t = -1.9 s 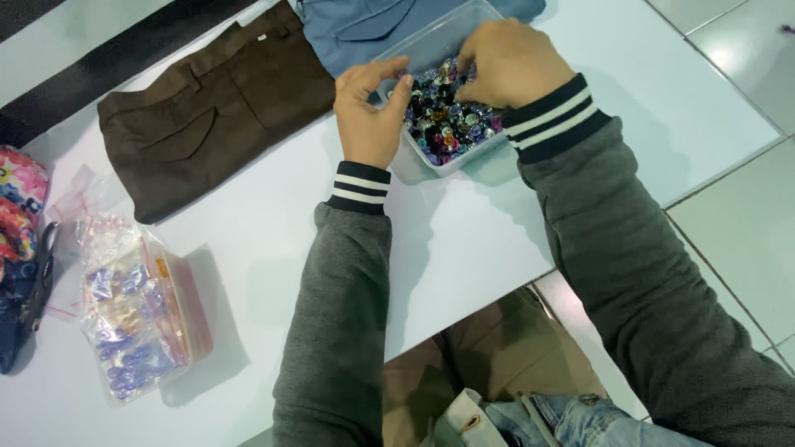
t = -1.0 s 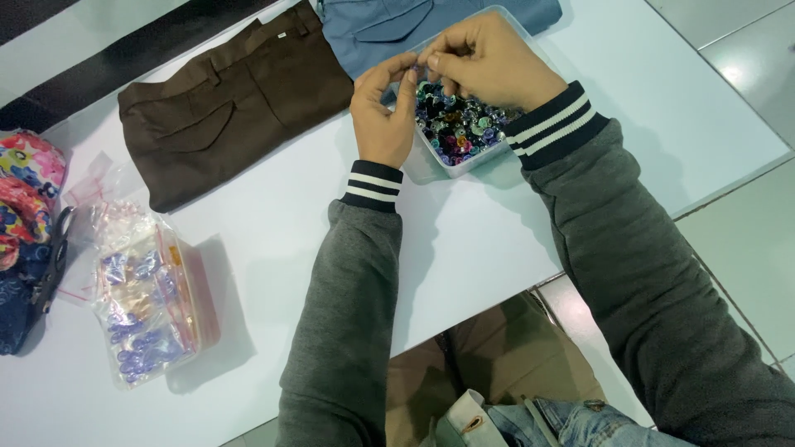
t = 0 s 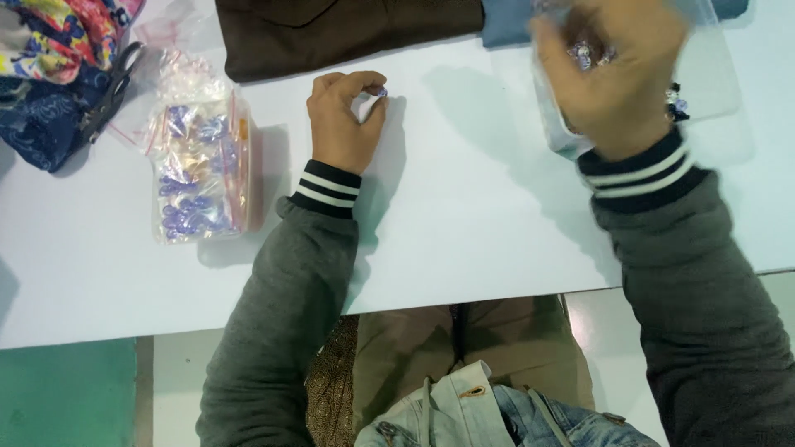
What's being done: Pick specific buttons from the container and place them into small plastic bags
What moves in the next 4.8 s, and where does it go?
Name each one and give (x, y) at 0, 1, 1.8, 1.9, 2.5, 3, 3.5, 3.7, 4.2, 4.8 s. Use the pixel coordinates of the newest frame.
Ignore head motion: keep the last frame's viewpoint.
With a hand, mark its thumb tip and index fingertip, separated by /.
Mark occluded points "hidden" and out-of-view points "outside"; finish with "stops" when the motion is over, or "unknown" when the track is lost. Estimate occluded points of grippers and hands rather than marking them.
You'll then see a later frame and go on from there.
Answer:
translucent purple button: (508, 31) (391, 98) hidden hidden (394, 98) stops
left hand: (382, 99)/(385, 81) (377, 109)/(377, 82) (483, 88)/(482, 91) (533, 69)/(544, 63) (560, 44)/(571, 57) (614, 9)/(626, 15) (552, 37)/(568, 43) (568, 32)/(577, 38) (565, 34)/(580, 39) (585, 24)/(602, 21)

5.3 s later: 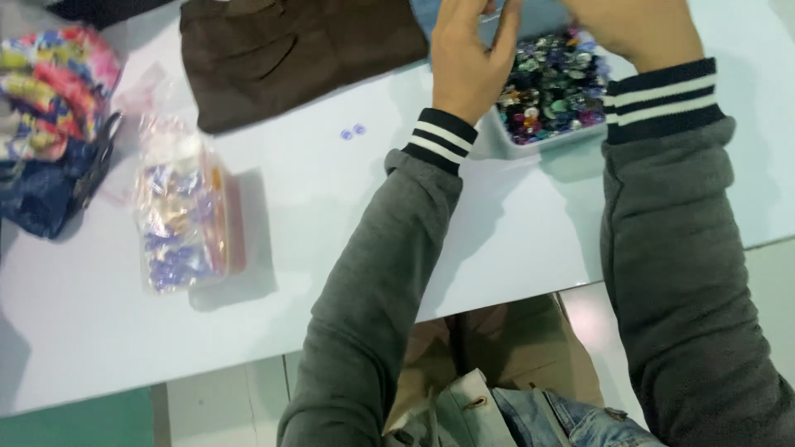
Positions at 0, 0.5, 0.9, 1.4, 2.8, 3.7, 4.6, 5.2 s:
translucent purple button: (491, 7) (372, 108) (340, 154) (345, 149) (353, 145) stops
translucent purple button: hidden (425, 56) (367, 150) (359, 144) (365, 139) stops
left hand: (507, 6)/(511, 3) (368, 114)/(371, 110) (339, 161)/(338, 153) (345, 154)/(343, 144) (361, 139)/(366, 140) (493, 55)/(514, 28) (509, 45)/(520, 28) (517, 56)/(523, 25)
right hand: (508, 6)/(503, 8) (396, 81)/(383, 73) (370, 151)/(364, 146) (358, 149)/(354, 136) (534, 11)/(552, 30) (546, 16)/(554, 25) (541, 23)/(551, 18) (538, 27)/(540, 8)

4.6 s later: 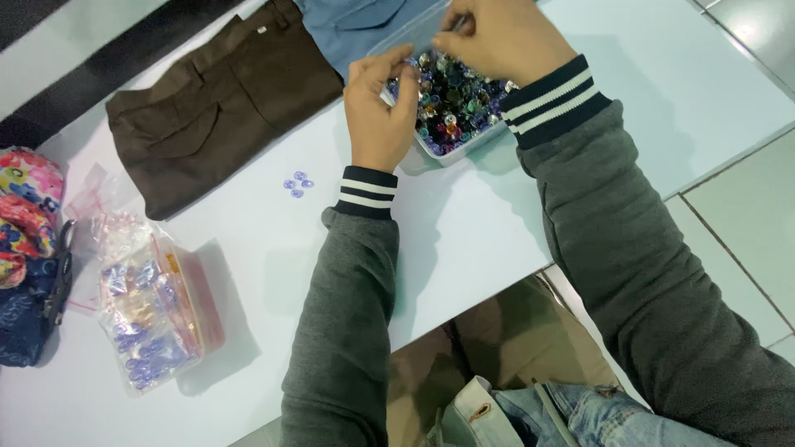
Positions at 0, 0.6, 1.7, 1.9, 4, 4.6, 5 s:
translucent purple button: hidden hidden (418, 65) (415, 63) (333, 173) (302, 214) (305, 212)
left hand: (408, 68)/(415, 49) (420, 76)/(417, 46) (424, 70)/(420, 56) (421, 70)/(420, 56) (333, 181)/(329, 168) (303, 220)/(298, 211) (288, 220)/(282, 206)
right hand: (437, 37)/(447, 29) (433, 43)/(429, 25) (422, 35)/(448, 67) (410, 41)/(448, 77) (320, 157)/(307, 150) (311, 212)/(310, 207) (314, 208)/(307, 192)

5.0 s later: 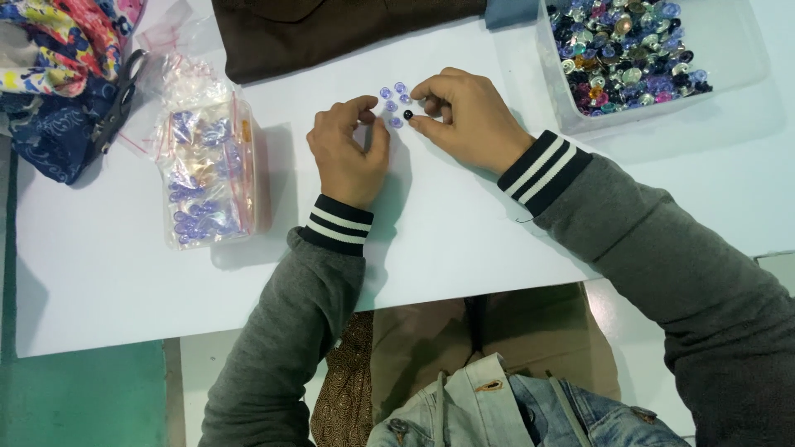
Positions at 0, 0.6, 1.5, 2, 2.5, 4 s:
translucent purple button: hidden hidden hidden hidden (490, 23) (404, 111)
left hand: (380, 123)/(379, 106) (384, 118)/(381, 94) (382, 119)/(392, 95) (396, 121)/(410, 104) (362, 115)/(365, 99) (381, 131)/(382, 103)
right hand: (411, 120)/(410, 100) (409, 120)/(408, 95) outside unknown

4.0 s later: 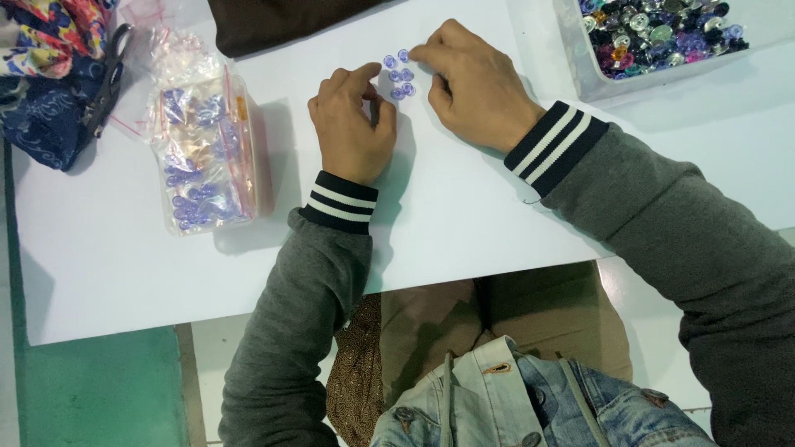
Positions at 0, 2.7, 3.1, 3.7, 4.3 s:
left hand: (381, 103)/(382, 72) outside/(756, 176) outside outside outside

